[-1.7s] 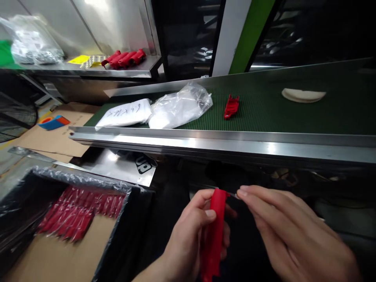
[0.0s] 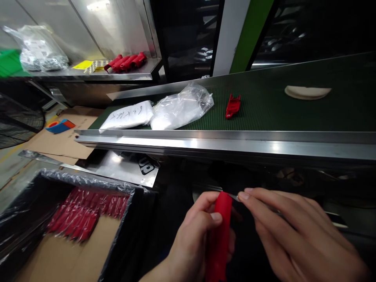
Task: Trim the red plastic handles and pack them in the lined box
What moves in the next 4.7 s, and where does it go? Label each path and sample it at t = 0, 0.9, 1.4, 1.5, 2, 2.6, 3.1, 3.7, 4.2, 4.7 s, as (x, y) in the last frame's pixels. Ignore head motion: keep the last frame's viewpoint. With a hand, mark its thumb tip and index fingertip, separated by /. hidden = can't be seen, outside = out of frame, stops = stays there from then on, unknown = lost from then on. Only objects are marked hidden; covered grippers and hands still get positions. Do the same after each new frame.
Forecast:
red plastic handle shell: (219, 237) (204, 205) (203, 202) (205, 208) (205, 228) (207, 223) (210, 227) (208, 229) (209, 241) (210, 245)
white-handled trimming knife: (237, 198) (239, 216) (240, 227) (240, 229) (244, 215) (247, 198) (236, 193) (229, 195) (234, 200) hidden
left hand: (221, 215)/(229, 205) (204, 184)/(211, 175) (200, 180)/(207, 173) (203, 185)/(209, 178) (230, 221)/(217, 206) (231, 216)/(218, 201) (223, 216)/(221, 204) (212, 210)/(224, 203) (212, 209)/(230, 211) (209, 207)/(235, 218)

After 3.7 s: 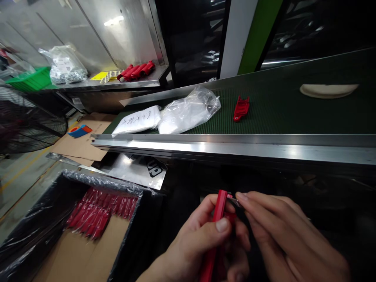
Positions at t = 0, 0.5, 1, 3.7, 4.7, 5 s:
red plastic handle shell: (214, 237) (215, 250) (217, 254) (279, 119) stops
red plastic handle shell: (241, 109) (241, 109) (241, 109) (229, 192) (214, 205) (213, 205)
white-handled trimming knife: (237, 202) (241, 208) hidden (264, 240) (237, 245) (241, 247)
left hand: (218, 217)/(231, 211) (218, 216)/(237, 220) (215, 214)/(243, 227) (222, 182)/(216, 159) (192, 196)/(191, 178) (194, 196)/(192, 179)
right hand: (256, 221)/(240, 203) (264, 227)/(245, 212) (258, 228)/(241, 211) (243, 216)/(241, 198) (226, 224)/(216, 208) (226, 228)/(217, 208)

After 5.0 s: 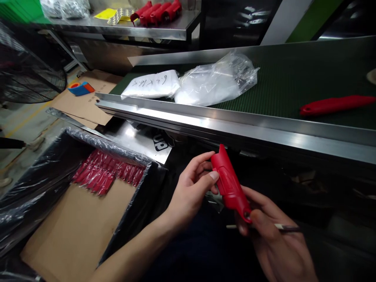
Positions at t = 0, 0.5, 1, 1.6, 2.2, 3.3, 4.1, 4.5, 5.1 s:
red plastic handle shell: (230, 185) (223, 185) (227, 218) (229, 224) (225, 224) (208, 178) (236, 215) (227, 211) (227, 212)
white-handled trimming knife: (264, 228) (262, 240) (260, 177) (252, 183) (243, 187) (245, 207) (302, 185) (261, 182) (248, 180)
left hand: (219, 173)/(215, 155) (228, 177)/(219, 159) (235, 211)/(231, 182) (238, 218)/(234, 182) (222, 182)/(231, 180) (206, 147)/(213, 145) (271, 232)/(248, 199) (256, 204)/(239, 180) (254, 209)/(238, 186)
right hand: (250, 209)/(238, 189) (227, 221)/(228, 192) (274, 197)/(264, 177) (273, 203)/(257, 186) (266, 208)/(247, 191) (264, 227)/(244, 215) (269, 179)/(267, 173) (259, 206)/(256, 173) (268, 195)/(256, 178)

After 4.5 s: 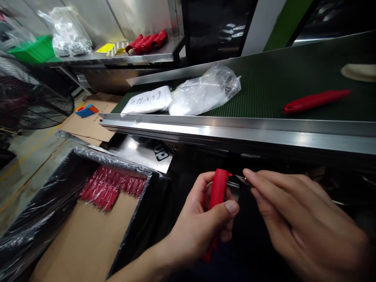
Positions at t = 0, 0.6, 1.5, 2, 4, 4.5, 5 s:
red plastic handle shell: (215, 210) (216, 211) (227, 227) (221, 245) (207, 178) (204, 175) (191, 167)
white-handled trimming knife: (244, 181) (237, 180) (248, 179) (268, 198) hidden (218, 203) (239, 177)
left hand: (241, 202)/(228, 181) (240, 207)/(228, 187) (247, 239)/(247, 208) (220, 199)/(255, 223) (197, 148)/(215, 146) (194, 146)/(211, 146) (179, 147)/(193, 145)
right hand: (244, 204)/(239, 173) (257, 193)/(241, 177) (268, 199)/(255, 184) (278, 213)/(255, 202) unknown

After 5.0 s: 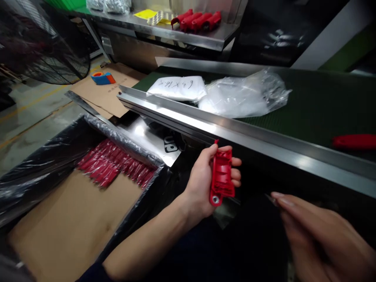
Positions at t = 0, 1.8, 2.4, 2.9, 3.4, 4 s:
red plastic handle shell: (222, 174) (205, 191) (224, 203) (246, 208) (270, 214) (246, 211)
white-handled trimming knife: (274, 200) hidden (288, 123) stops
small clear plastic bag: hidden (248, 98) (248, 199) (256, 227) (238, 210) (236, 210)
left hand: (214, 149)/(230, 151) (209, 174)/(211, 176) (254, 201)/(233, 184) (243, 214)/(243, 182) (235, 194)/(231, 192) (231, 199)/(232, 201)
right hand: (283, 217)/(280, 200) (251, 98)/(253, 103) (256, 215)/(253, 221) (264, 206)/(256, 200) (290, 268)/(294, 253) (263, 244)/(263, 238)

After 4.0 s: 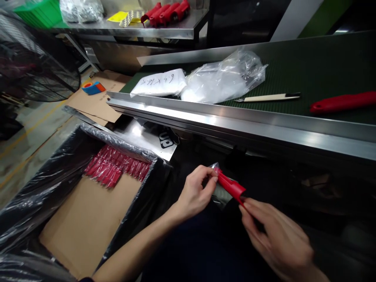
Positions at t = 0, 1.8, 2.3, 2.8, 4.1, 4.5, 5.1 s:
red plastic handle shell: (345, 102) hidden hidden (337, 102) hidden (194, 179) (220, 168)
red plastic handle shell: (229, 186) (109, 188) (116, 184) hidden hidden hidden hidden
small clear plastic bag: (221, 186) (107, 188) (115, 186) hidden hidden hidden hidden
small clear plastic bag: hidden hidden hidden hidden (214, 92) (222, 85) (257, 156)
left hand: (215, 178)/(218, 180) (99, 180)/(103, 184) (101, 184)/(104, 187) (141, 153)/(140, 154) unknown

